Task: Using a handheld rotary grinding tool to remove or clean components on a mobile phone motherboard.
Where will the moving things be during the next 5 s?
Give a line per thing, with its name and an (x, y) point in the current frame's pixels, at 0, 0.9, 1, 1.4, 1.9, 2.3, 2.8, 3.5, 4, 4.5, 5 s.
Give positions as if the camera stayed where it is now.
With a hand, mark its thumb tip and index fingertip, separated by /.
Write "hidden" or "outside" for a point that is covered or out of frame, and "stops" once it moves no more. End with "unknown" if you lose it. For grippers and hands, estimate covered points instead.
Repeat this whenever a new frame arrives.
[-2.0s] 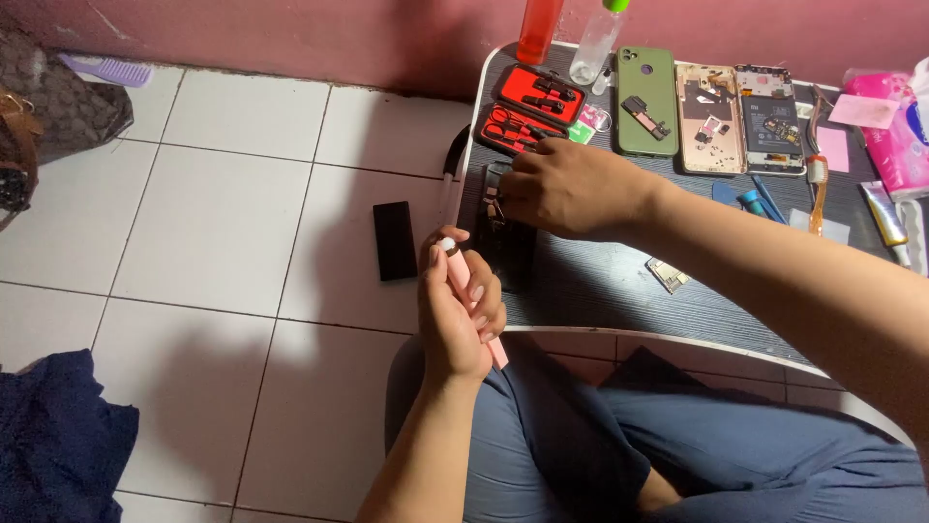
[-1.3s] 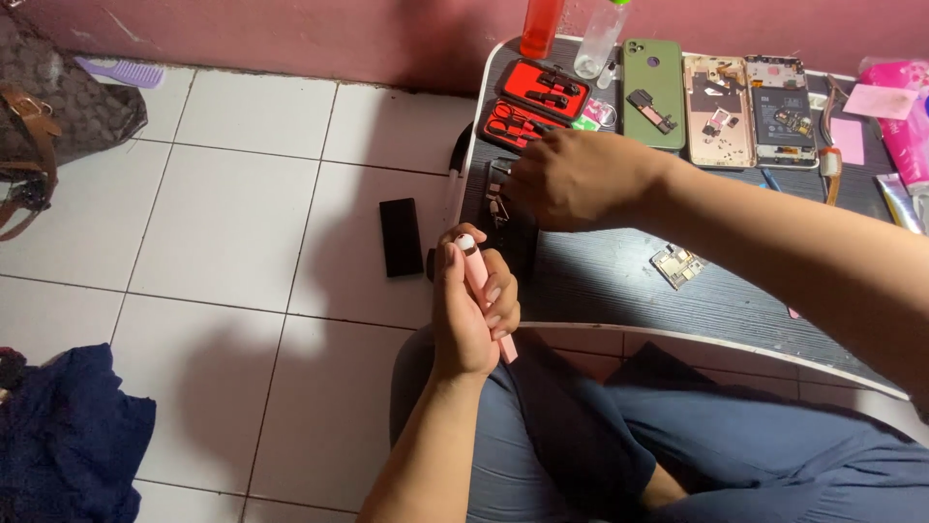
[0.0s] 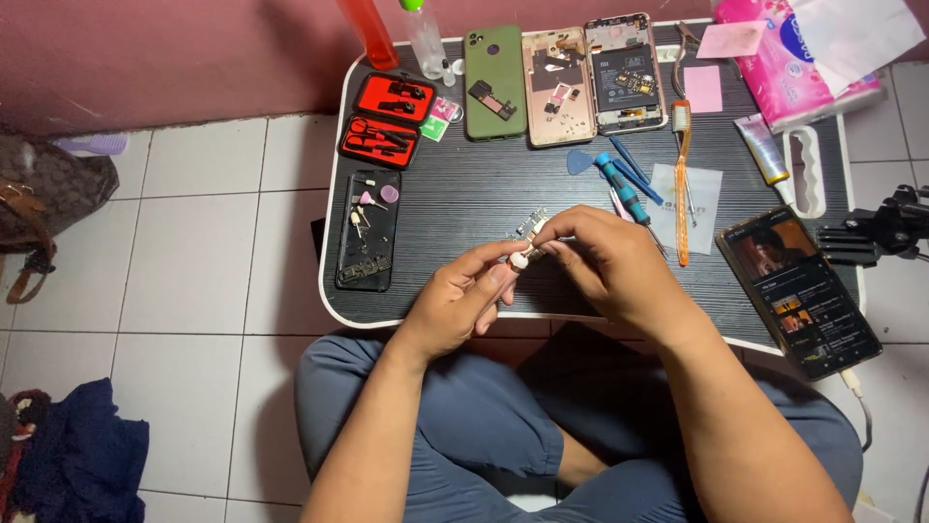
pink pen-shaped rotary tool: (508, 276) (519, 280) (520, 279) (521, 281) (526, 276) (486, 280) (419, 303) (432, 293) (447, 299) (456, 293) (499, 280)
small metal grinding bit: (530, 250) (542, 257) (542, 258) (542, 261) (544, 261) hidden hidden (360, 232) (423, 219) (430, 213) (444, 236)
left hand: (499, 266)/(521, 242) (509, 274)/(528, 257) (511, 274)/(529, 259) (511, 274)/(531, 260) (514, 271)/(538, 263) (472, 254)/(508, 253) (313, 265)/(364, 237) (362, 232)/(387, 238) (441, 229)/(449, 220) (433, 240)/(469, 246) (490, 265)/(488, 253)
right hand: (549, 242)/(542, 242) (556, 260)/(554, 247) (558, 258)/(555, 247) (555, 263)/(553, 251) (551, 267)/(549, 255) (521, 271)/(520, 223) (457, 346)/(465, 321) (483, 341)/(465, 340) (447, 386)/(445, 368) (491, 382)/(452, 378) (516, 285)/(488, 278)

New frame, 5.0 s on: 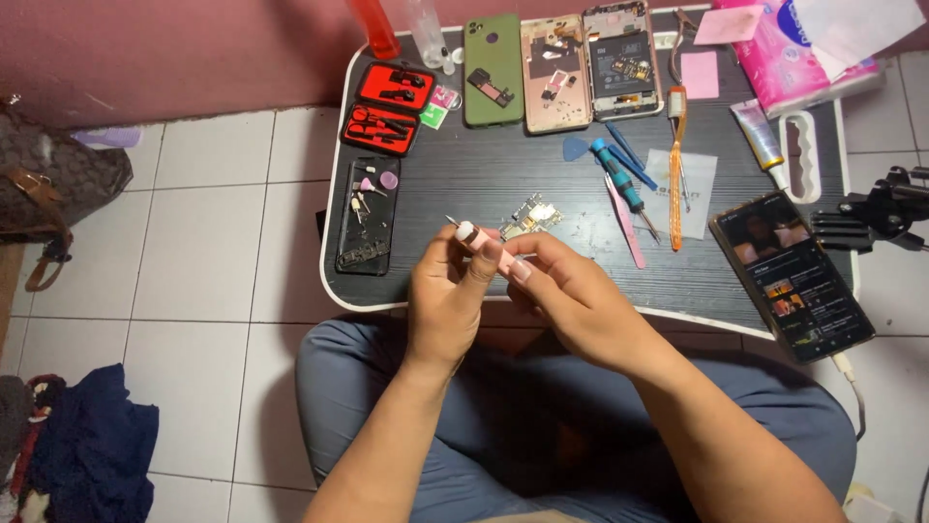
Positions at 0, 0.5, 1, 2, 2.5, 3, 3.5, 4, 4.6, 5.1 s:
pink pen-shaped rotary tool: (505, 261) (527, 260) (533, 272) stops
small metal grinding bit: (451, 219) (481, 194) (495, 215) (490, 208) (489, 207) (488, 207) (493, 205) (482, 199) (466, 190) (469, 192)
left hand: (496, 246)/(495, 236) (503, 245)/(530, 209) (523, 273)/(540, 221) (514, 275)/(537, 219) (514, 274)/(538, 216) (511, 273)/(535, 218) (514, 271)/(538, 217) (504, 259)/(533, 213) (490, 255)/(526, 213) (495, 256)/(529, 218)
right hand: (522, 266)/(495, 261) (541, 266)/(511, 242) (551, 284)/(521, 261) (549, 280)/(522, 263) (547, 277)/(523, 267) (546, 279)/(522, 269) (546, 276)/(530, 266) (544, 284)/(521, 262) (550, 309)/(507, 248) (548, 289)/(512, 259)

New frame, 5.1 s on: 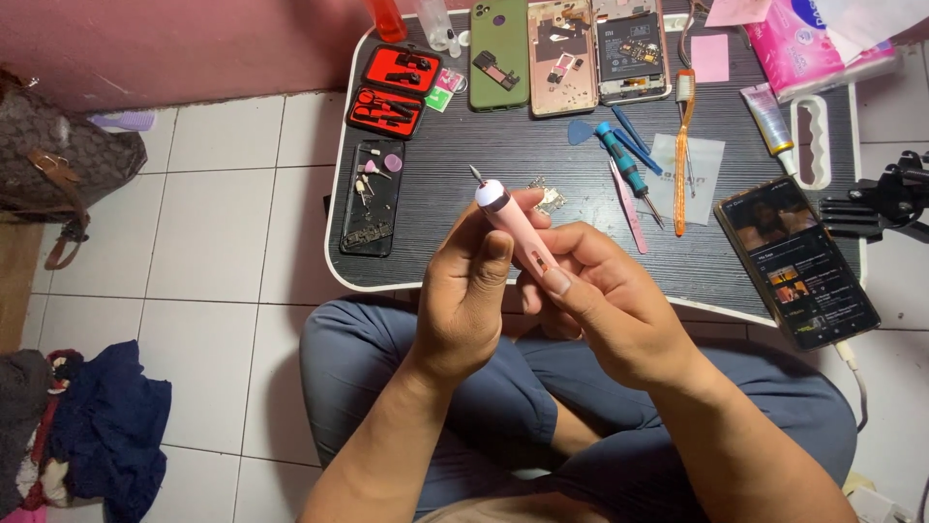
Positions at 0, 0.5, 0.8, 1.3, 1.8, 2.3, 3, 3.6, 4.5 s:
left hand: (500, 235)/(535, 199) (506, 246)/(541, 201) (502, 245)/(538, 200) (508, 244)/(543, 198) (510, 243)/(546, 199) (510, 243)/(546, 199) (509, 243)/(546, 196) (514, 250)/(555, 211) (509, 244)/(542, 202)
right hand: (553, 271)/(517, 241) (555, 271)/(526, 247) (558, 273)/(525, 245) (554, 268)/(526, 250) (553, 266)/(528, 251) (554, 269)/(530, 250) (551, 270)/(525, 253) (551, 262)/(544, 261) (553, 269)/(540, 252)

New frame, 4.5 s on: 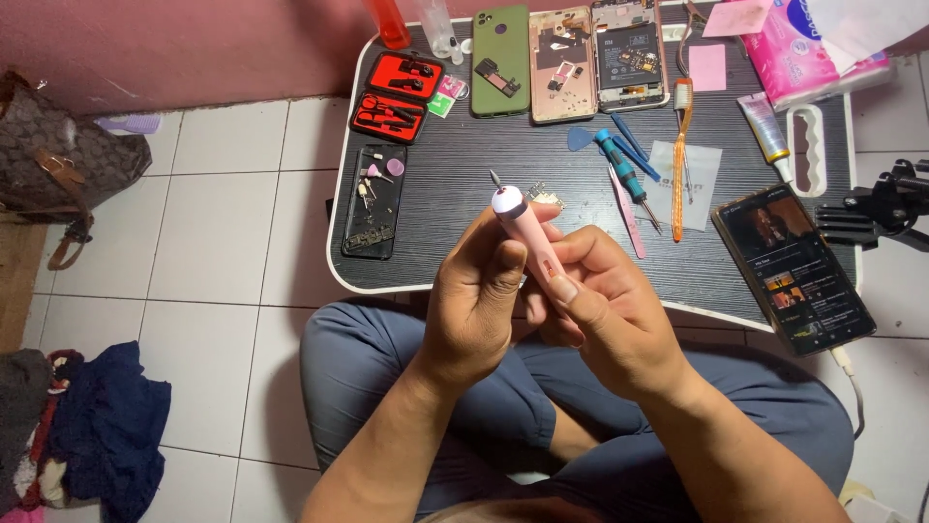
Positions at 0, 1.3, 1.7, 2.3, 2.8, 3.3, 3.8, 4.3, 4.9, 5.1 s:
pink pen-shaped rotary tool: (541, 254) (533, 222) (695, 240) (636, 285) (640, 286) (636, 284) (637, 290) (638, 288) (642, 288) (653, 283)
small metal grinding bit: (495, 177) (407, 182) (489, 199) (577, 216) (572, 226) (581, 219) (581, 227) (581, 226) (581, 226) (589, 220)
left hand: (517, 250)/(549, 210) (453, 218)/(476, 181) (546, 229)/(531, 199) (543, 246)/(530, 186) (554, 232)/(549, 185) (558, 234)/(553, 196) stops
right hand: (558, 277)/(545, 259) (629, 253)/(571, 194) (656, 198)/(658, 186) (602, 266)/(607, 239) (604, 269)/(611, 247) (605, 267)/(619, 257) (607, 272)/(624, 266) (608, 270)/(624, 266) (617, 273)/(628, 262) (621, 275)/(637, 254)

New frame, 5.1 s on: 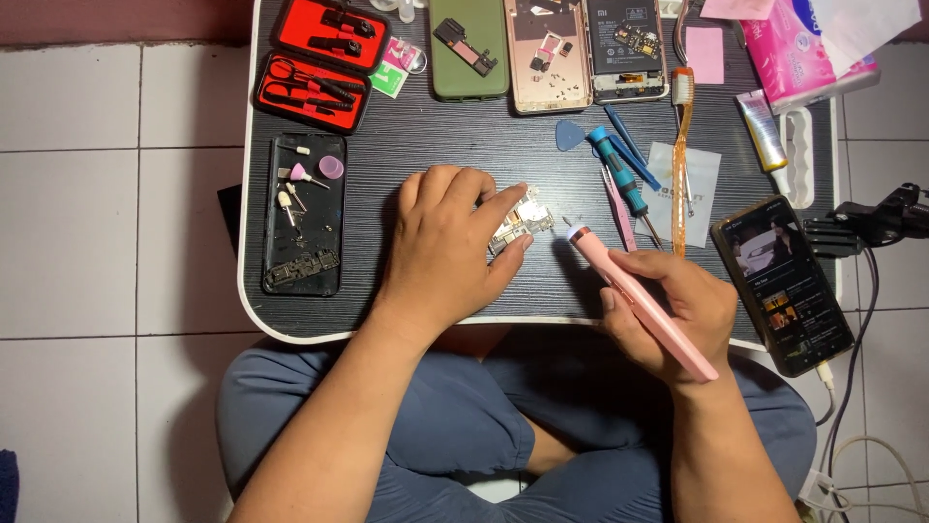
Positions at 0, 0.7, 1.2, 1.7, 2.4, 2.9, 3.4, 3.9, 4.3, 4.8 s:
pink pen-shaped rotary tool: (642, 301) (640, 295) (640, 285) (641, 271) (635, 289) (634, 289) (633, 293) (623, 291) (618, 291) (626, 294)
small metal grinding bit: (565, 221) (565, 218) (566, 203) (568, 187) (558, 212) (550, 220) stops
left hand: (525, 236)/(523, 193) (528, 239)/(529, 175) (605, 268)/(619, 261) (611, 275)/(630, 261) (523, 239)/(514, 199) (523, 242)/(512, 198) (520, 243)/(511, 195) stops
right hand: (605, 291)/(620, 264) (615, 293)/(618, 259) (630, 296)/(640, 267) (621, 286)/(653, 262) (623, 292)/(639, 272) (613, 303)/(629, 278) (610, 303)/(597, 268) (595, 304)/(591, 269) (588, 304)/(585, 272) (589, 310)/(593, 281)

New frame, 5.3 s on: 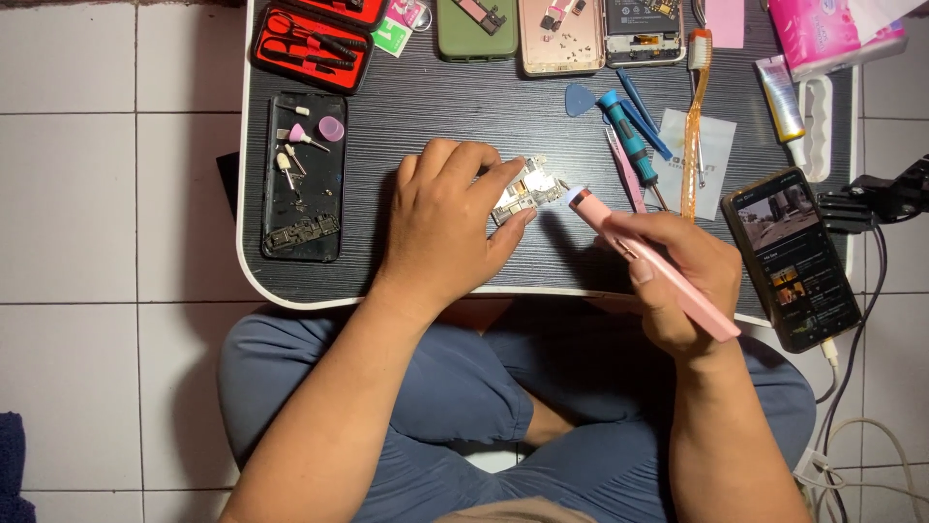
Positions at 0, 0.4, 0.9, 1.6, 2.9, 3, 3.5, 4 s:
pink pen-shaped rotary tool: (652, 263) (641, 268) (622, 265) (620, 263) (619, 261) stops
small metal grinding bit: (562, 185) (556, 192) (546, 192) (544, 187) stops
right hand: (632, 280)/(620, 224) (610, 273)/(601, 237) (589, 264)/(587, 238) (584, 265)/(584, 233) (582, 264)/(583, 233) (580, 263)/(582, 232) stops

